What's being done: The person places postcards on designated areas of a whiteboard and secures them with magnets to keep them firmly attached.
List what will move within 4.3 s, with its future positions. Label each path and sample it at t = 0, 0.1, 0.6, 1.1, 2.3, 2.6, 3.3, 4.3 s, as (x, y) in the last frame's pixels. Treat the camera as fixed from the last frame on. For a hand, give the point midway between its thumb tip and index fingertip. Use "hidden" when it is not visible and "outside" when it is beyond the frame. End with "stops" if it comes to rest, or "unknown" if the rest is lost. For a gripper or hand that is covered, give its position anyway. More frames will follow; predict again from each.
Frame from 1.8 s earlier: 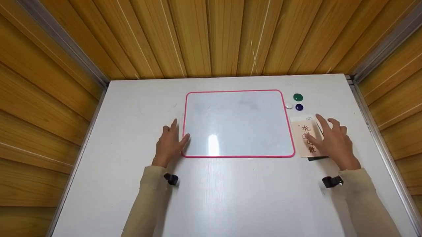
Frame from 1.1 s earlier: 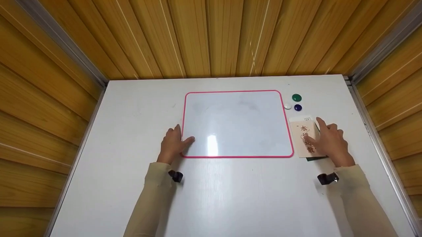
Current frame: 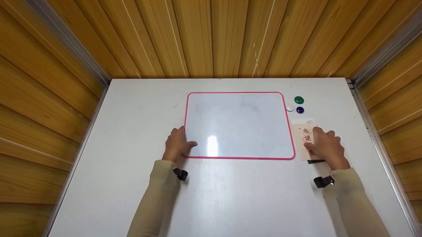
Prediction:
beige postcard with red characters: (309, 142) (309, 141) (309, 141) (310, 141) (313, 132) (310, 129) (305, 124) (290, 117)
right hand: (314, 139) (314, 139) (314, 138) (318, 136) (326, 122) (324, 119) (318, 115) (304, 108)

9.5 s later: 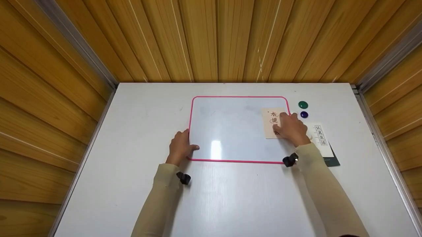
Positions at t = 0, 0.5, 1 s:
right hand: (281, 125) (283, 119) (289, 113)

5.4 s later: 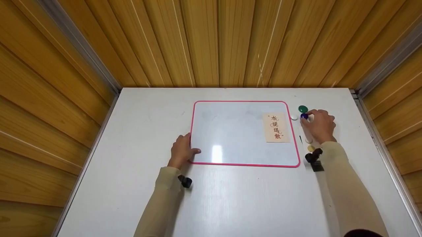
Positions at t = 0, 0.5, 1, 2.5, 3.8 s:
blue round magnet: (304, 116) (302, 113) (297, 112) (281, 110) (275, 110)
right hand: (307, 119) (305, 116) (300, 115) (285, 112) (279, 112)

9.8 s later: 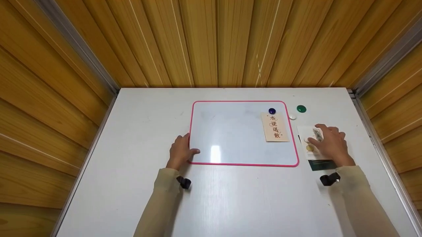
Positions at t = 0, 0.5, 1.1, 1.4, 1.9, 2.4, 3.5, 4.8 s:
right hand: (316, 134) (321, 135) (321, 143) (322, 146) (322, 146) (322, 146) (330, 139) (333, 133)

